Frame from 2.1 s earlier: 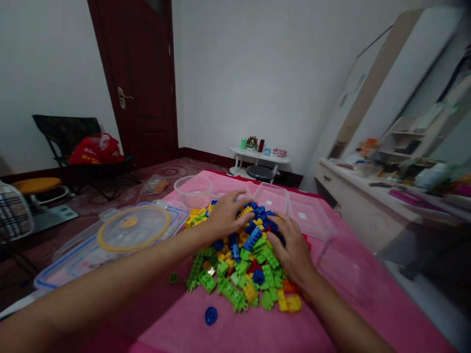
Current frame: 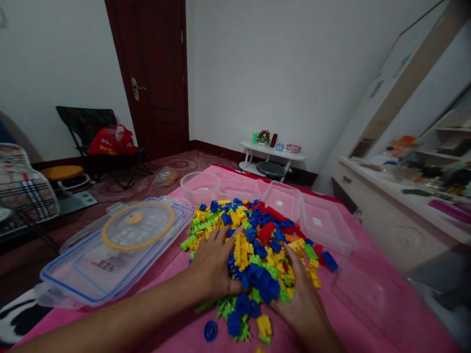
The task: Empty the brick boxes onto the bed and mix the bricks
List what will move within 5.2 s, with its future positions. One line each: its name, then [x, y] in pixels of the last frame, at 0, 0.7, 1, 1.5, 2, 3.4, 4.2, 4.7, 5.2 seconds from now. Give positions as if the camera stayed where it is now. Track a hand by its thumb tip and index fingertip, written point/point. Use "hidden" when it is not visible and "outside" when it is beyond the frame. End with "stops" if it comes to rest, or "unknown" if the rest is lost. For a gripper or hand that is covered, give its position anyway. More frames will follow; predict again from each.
pile of colorful toy bricks: [254, 257] [248, 263] [247, 262] [250, 259] [246, 268] [243, 249] [249, 256] [247, 257] [239, 254]
clear rectangular lid with blue rim: [121, 249] [121, 249] [121, 249] [121, 249] [121, 249] [121, 249] [121, 249] [122, 229] [119, 229]
round clear lid with yellow rim: [139, 225] [139, 225] [139, 225] [139, 225] [139, 225] [139, 225] [139, 225] [136, 213] [132, 213]
left hand: [242, 290]/[242, 231] [262, 207]/[263, 198] [262, 221]/[265, 214] [242, 257]/[235, 219] [243, 262]/[250, 216] [238, 251]/[239, 218] [221, 228]/[221, 208] [129, 259]/[161, 226] unknown
right hand: [270, 288]/[285, 247] [266, 213]/[269, 203] [268, 225]/[265, 215] [281, 242]/[287, 236] [281, 247]/[281, 221] [269, 261]/[264, 239] [282, 243]/[289, 230] [283, 249]/[291, 235] [293, 259]/[299, 235]

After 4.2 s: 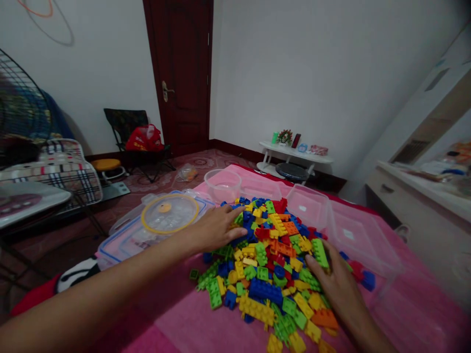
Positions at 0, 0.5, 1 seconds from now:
pile of colorful toy bricks: [271, 263] [267, 263] [261, 259]
round clear lid with yellow rim: [169, 213] [166, 206] [163, 206]
left hand: [244, 230]/[243, 209] [158, 248]/[186, 221] unknown
right hand: [309, 254]/[316, 241] [310, 261]/[319, 246] [323, 275]/[330, 248]

